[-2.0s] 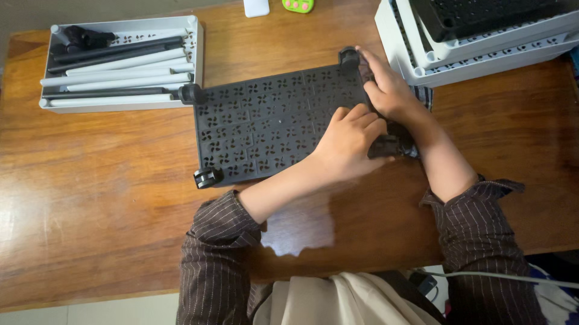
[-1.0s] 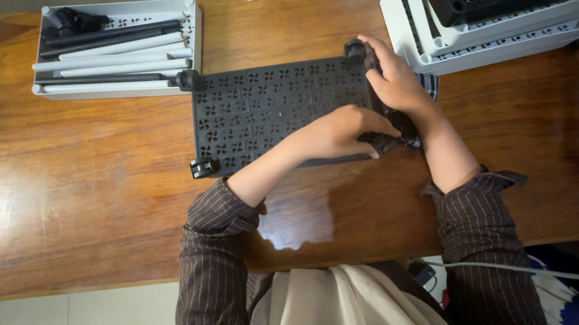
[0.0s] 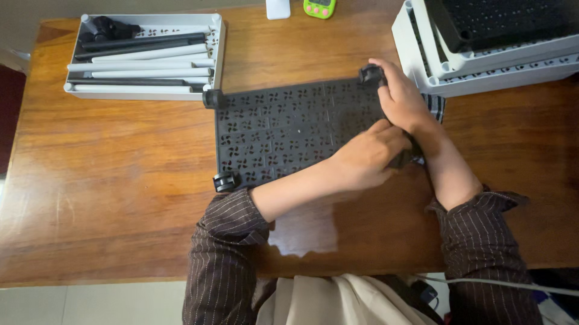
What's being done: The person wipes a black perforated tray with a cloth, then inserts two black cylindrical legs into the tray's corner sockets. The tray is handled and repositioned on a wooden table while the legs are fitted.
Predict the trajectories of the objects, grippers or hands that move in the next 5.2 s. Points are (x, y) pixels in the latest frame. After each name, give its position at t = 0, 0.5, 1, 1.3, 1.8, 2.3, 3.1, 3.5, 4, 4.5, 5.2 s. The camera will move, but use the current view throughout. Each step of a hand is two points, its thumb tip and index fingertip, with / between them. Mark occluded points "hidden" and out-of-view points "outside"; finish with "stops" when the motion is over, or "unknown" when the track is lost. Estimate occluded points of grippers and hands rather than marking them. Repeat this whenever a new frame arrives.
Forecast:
black perforated tray with caster wheels: (303, 132) (290, 132) (292, 128) (293, 126) (292, 129) (290, 120) (297, 114) (288, 116) (317, 53) (309, 80) (296, 112)
left hand: (392, 172)/(407, 146) (369, 184)/(394, 179) (376, 191)/(386, 177) (379, 189)/(395, 147) (360, 187)/(397, 174) (385, 210)/(400, 194) (166, 100)/(178, 107) (214, 103)/(203, 103) (218, 83)/(213, 59) (198, 82)/(205, 54) (226, 173)/(214, 136)
right hand: (385, 85)/(373, 59) (353, 130)/(358, 65) (351, 126)/(358, 71) (352, 124)/(359, 68) (351, 126)/(357, 72) (349, 122)/(358, 72) (357, 107)/(376, 99) (355, 105)/(375, 103) (409, 61)/(449, 19) (382, 90)/(424, 74) (399, 138)/(382, 134)

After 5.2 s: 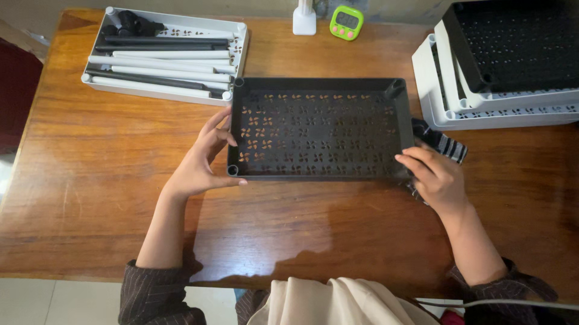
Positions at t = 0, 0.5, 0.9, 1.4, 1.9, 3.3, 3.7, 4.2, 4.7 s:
black perforated tray with caster wheels: (319, 128) (321, 121) (332, 105) (343, 89) (344, 80) (346, 80) (348, 82) (351, 81) (353, 78)
black and white checked cloth: (441, 149) (448, 170) (479, 175) (485, 177) stops
left hand: (245, 183)/(237, 146) (247, 176)/(237, 141) (260, 157)/(249, 120) (271, 140)/(260, 103) (275, 129)/(263, 93) (269, 50)/(274, 39) (269, 51)/(273, 41) (263, 53)/(266, 40) (263, 56)/(270, 41)
right hand: (414, 162)/(401, 158) (434, 149)/(445, 126) (438, 147)/(443, 128) (428, 144)/(434, 128) (434, 138)/(435, 127) (402, 141)/(426, 134) (402, 146)/(423, 142) (416, 143)/(422, 125) (419, 137)/(433, 115)

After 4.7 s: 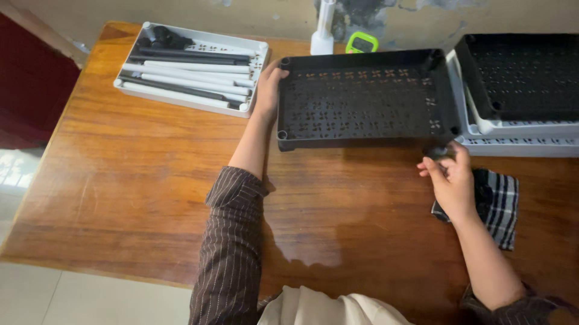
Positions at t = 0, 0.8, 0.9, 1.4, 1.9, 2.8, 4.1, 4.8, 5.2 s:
black perforated tray with caster wheels: (366, 99) (363, 105) (363, 105) (361, 108) (356, 103) (359, 107) (357, 122) (358, 121) (366, 123)
black and white checked cloth: (487, 206) (487, 206) (487, 206) (487, 206) (487, 206) (471, 193) (356, 130) (378, 123) (390, 122)
left hand: (282, 73)/(290, 60) (283, 72)/(288, 59) (283, 75)/(289, 61) (284, 74)/(291, 62) (279, 62)/(287, 53) (279, 70)/(283, 64) (279, 85)/(287, 74) (280, 85)/(280, 71) (285, 88)/(282, 70)
right hand: (427, 160)/(442, 140) (423, 164)/(436, 153) (422, 162)/(436, 152) (418, 163)/(436, 169) (419, 160)/(435, 161) (454, 186)/(491, 164) (351, 142)/(321, 133) (367, 134)/(339, 125) (387, 132)/(360, 136)

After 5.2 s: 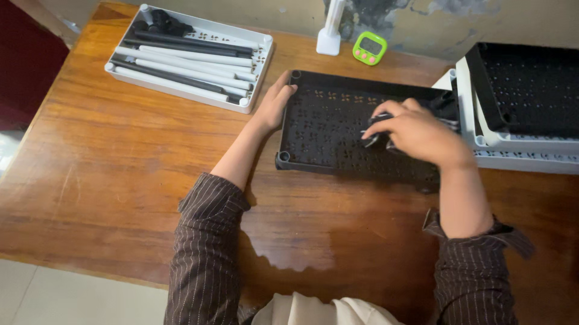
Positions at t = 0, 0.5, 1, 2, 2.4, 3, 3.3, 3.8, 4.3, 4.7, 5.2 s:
black and white checked cloth: (398, 128) (373, 139) (422, 122) (405, 114) (378, 131) (367, 148) (409, 100) (410, 103) (362, 121) (416, 105) (421, 99)
left hand: (292, 87)/(290, 69) (292, 86)/(294, 70) (294, 87)/(288, 70) (292, 93)/(302, 90) (290, 94)/(302, 85) (290, 95)/(307, 79) (292, 93)/(313, 83) (296, 91)/(311, 87) stops
right hand: (394, 139)/(366, 140) (344, 148)/(339, 123) (410, 127)/(393, 116) (397, 122)/(403, 97) (376, 142)/(362, 144) (366, 156)/(349, 144) (402, 116)/(404, 95) (398, 124)/(389, 111) (360, 143)/(348, 126) (397, 127)/(398, 106) (414, 118)/(406, 102)

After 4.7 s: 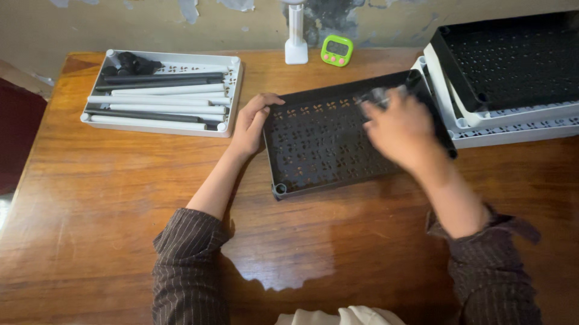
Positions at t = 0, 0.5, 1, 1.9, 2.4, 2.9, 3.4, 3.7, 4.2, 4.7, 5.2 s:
black perforated tray with caster wheels: (356, 132) (353, 132) (353, 131) (354, 133) (355, 133) (355, 131) (354, 133) (354, 132) (353, 138) (355, 139) (346, 163)
black and white checked cloth: (382, 104) (386, 97) (384, 93) (386, 94) (344, 130) (396, 123) (328, 143) (363, 128) (305, 163) (406, 124) (402, 86)
left hand: (265, 111)/(279, 106) (263, 113)/(278, 106) (261, 111)/(277, 106) (262, 111)/(276, 107) (263, 111)/(277, 107) (263, 111)/(278, 106) (261, 111)/(276, 106) (261, 111)/(276, 106) (259, 114)/(275, 108) (261, 117)/(278, 112) (258, 120)/(270, 119)
right hand: (371, 128)/(368, 107) (385, 115)/(374, 101) (378, 114)/(371, 95) (385, 112)/(371, 102) (340, 150)/(327, 139) (400, 139)/(389, 132) (323, 160)/(317, 150) (373, 145)/(362, 136) (306, 180)/(292, 169) (405, 135)/(398, 121) (405, 99)/(402, 83)

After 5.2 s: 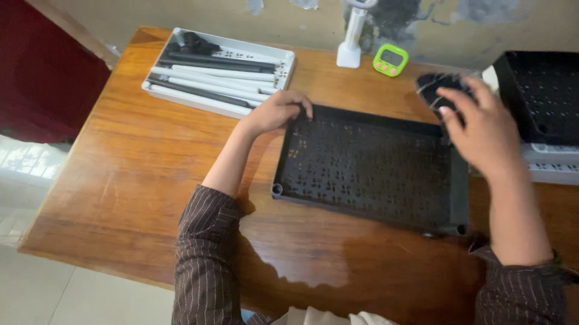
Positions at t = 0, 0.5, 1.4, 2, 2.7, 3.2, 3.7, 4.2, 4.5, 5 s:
black perforated tray with caster wheels: (373, 170) (341, 168) stops
black and white checked cloth: (445, 97) (432, 93) (401, 106) stops
black cylindrical leg: (222, 60) (222, 60) (222, 60) (214, 68) (216, 51) (200, 59) (219, 66) (249, 50) (243, 51) (240, 54)
left hand: (294, 115)/(306, 116) (274, 106)/(279, 101) (233, 86)/(233, 73) (247, 84)/(242, 75) (242, 53)/(242, 38) (188, 6)/(202, 13) (215, 13)/(228, 18) (271, 35)/(271, 39) (266, 51)/(266, 59) (265, 57)/(260, 69)
right hand: (445, 110)/(445, 95) (446, 92)/(445, 80) (403, 120)/(424, 80) (402, 117)/(409, 89) (400, 118)/(406, 91) (399, 117)/(406, 92) (401, 119)/(407, 94) stops

